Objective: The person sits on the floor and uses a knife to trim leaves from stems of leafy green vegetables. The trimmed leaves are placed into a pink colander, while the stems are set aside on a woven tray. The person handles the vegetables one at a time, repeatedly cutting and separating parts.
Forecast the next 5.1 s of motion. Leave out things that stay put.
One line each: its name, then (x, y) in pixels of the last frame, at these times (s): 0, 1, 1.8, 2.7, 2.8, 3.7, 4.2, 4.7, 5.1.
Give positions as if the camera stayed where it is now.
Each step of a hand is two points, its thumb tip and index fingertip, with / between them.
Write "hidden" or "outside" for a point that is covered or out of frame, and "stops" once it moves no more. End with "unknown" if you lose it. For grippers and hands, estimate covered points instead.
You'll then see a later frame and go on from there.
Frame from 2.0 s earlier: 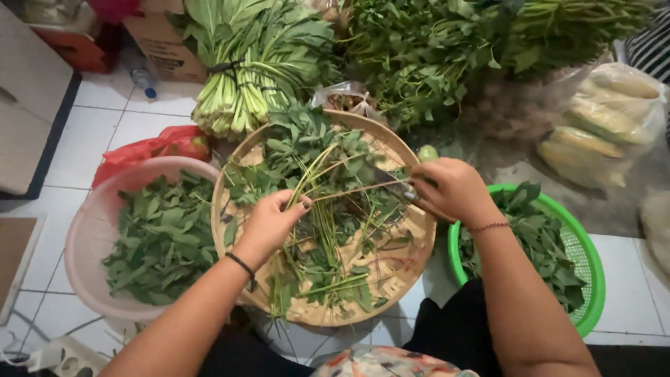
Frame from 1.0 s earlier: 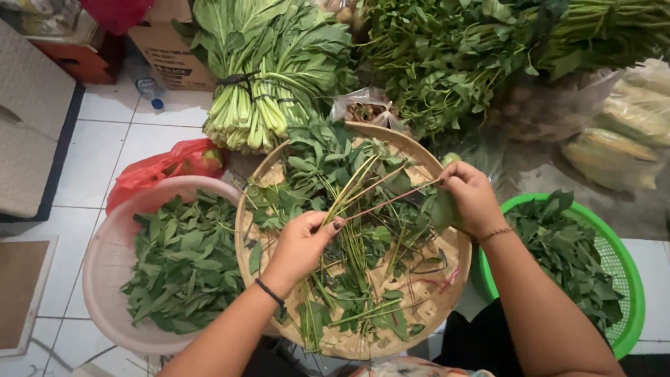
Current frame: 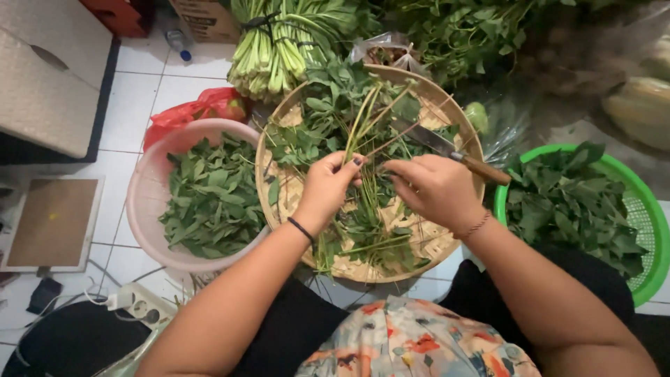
branched stem with thin reddish stalks: (356, 149) (383, 168) (385, 184) (387, 201) (388, 201) (384, 190) (374, 180) (370, 185) (364, 186)
small green leaf cluster: hidden hidden hidden hidden hidden hidden hidden (439, 173) (458, 164)
left hand: (356, 162)/(364, 161) (365, 184)/(369, 176) (371, 196)/(378, 184) (372, 209)/(378, 199) (372, 210)/(379, 199) (364, 202)/(373, 190) (360, 190)/(368, 179) (352, 196)/(359, 190) (349, 188)/(354, 190)
right hand: (397, 179)/(392, 169) (454, 142)/(440, 131) (431, 168)/(429, 165) (452, 157)/(446, 154) (436, 171)/(426, 166) (547, 150)/(544, 150) (492, 169)/(487, 161) (442, 160)/(440, 155) (456, 168)/(451, 162)

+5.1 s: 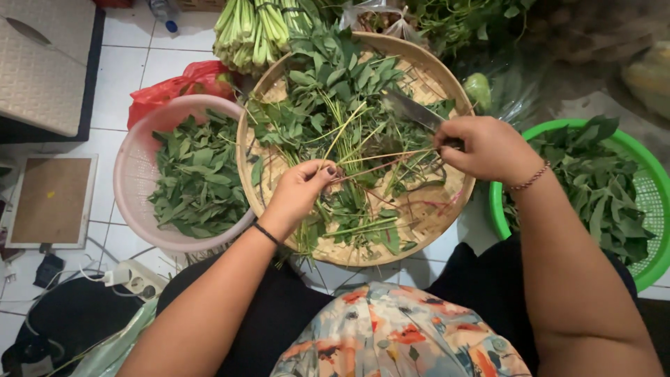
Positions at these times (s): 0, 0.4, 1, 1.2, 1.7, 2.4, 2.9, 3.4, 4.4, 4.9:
branched stem with thin reddish stalks: (348, 171) (358, 173) (357, 178) (350, 172) (355, 173) (357, 179) (363, 186) (363, 183) (333, 148) (321, 145)
small green leaf cluster: (448, 147) (467, 135) hidden hidden hidden hidden hidden hidden hidden hidden
left hand: (332, 173)/(338, 174) (341, 181)/(349, 184) (341, 182)/(349, 187) (336, 180)/(345, 185) (340, 177)/(348, 182) (344, 185)/(350, 188) (353, 191)/(359, 188) (349, 192)/(355, 190) (317, 160)/(329, 162) (310, 156)/(321, 157)
right hand: (445, 151)/(441, 145) (465, 106)/(462, 106) (422, 150)/(414, 146) (479, 132)/(478, 129) (432, 159)/(427, 152) (496, 110)/(483, 110) (392, 173)/(389, 165) (466, 114)/(457, 115) (444, 150)/(438, 152) (357, 183)/(346, 173)

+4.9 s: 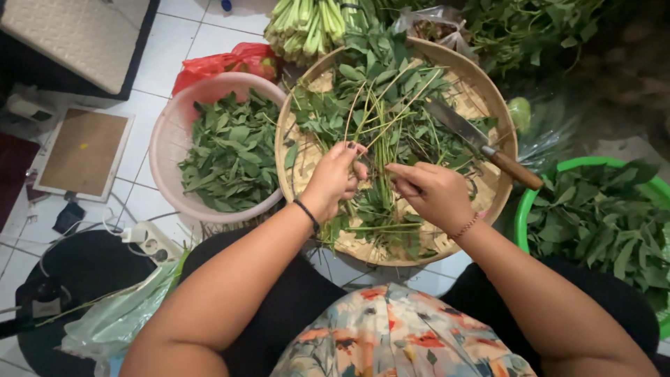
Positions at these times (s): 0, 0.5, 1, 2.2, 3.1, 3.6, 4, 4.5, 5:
branched stem with thin reddish stalks: (364, 138) (391, 154) (401, 163) hidden (223, 259) hidden hidden hidden hidden
long bare green stem: hidden hidden hidden hidden (330, 155) (341, 125) (341, 149) (172, 158) (171, 244)
left hand: (352, 148)/(362, 151) (375, 154)/(385, 164) (387, 164)/(395, 173) (386, 233)/(388, 224) (204, 283)/(204, 279) (208, 219)/(204, 195) (331, 164)/(331, 146) (201, 163)/(211, 164) (205, 236)/(211, 240)
right hand: (397, 181)/(389, 169) (401, 190)/(399, 185) (412, 181)/(412, 175) (224, 121)/(221, 106) (347, 185)/(351, 183) (388, 151)/(383, 157) (391, 183)/(381, 179) (367, 196)/(355, 183) (346, 185)/(338, 180)

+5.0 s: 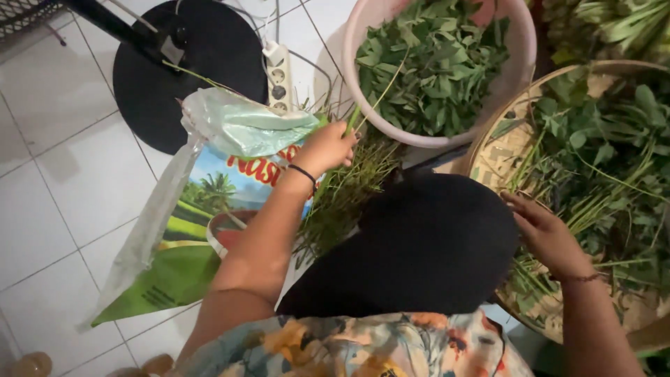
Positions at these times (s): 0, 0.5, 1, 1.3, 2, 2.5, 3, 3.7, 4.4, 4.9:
long bare green stem: (345, 131) (406, 152) (406, 152) (406, 152) hidden hidden hidden hidden hidden hidden
thick green stalk: hidden (638, 186) outside outside (610, 53) (361, 154) hidden hidden hidden hidden
forked green stem with leaves: hidden hidden hidden hidden (619, 220) (578, 231) outside (646, 203) outside outside
left hand: (355, 138)/(354, 144) (376, 157)/(373, 140) outside outside (586, 90)/(614, 77) (336, 182)/(333, 180) (419, 157)/(424, 133) (648, 236)/(657, 216) outside outside/(654, 238)
right hand: (515, 216)/(506, 201) (613, 261)/(612, 248) (643, 283)/(649, 266) outside (608, 274)/(609, 262) (554, 263)/(553, 266) outside (572, 302)/(592, 278) (565, 295)/(572, 265) outside

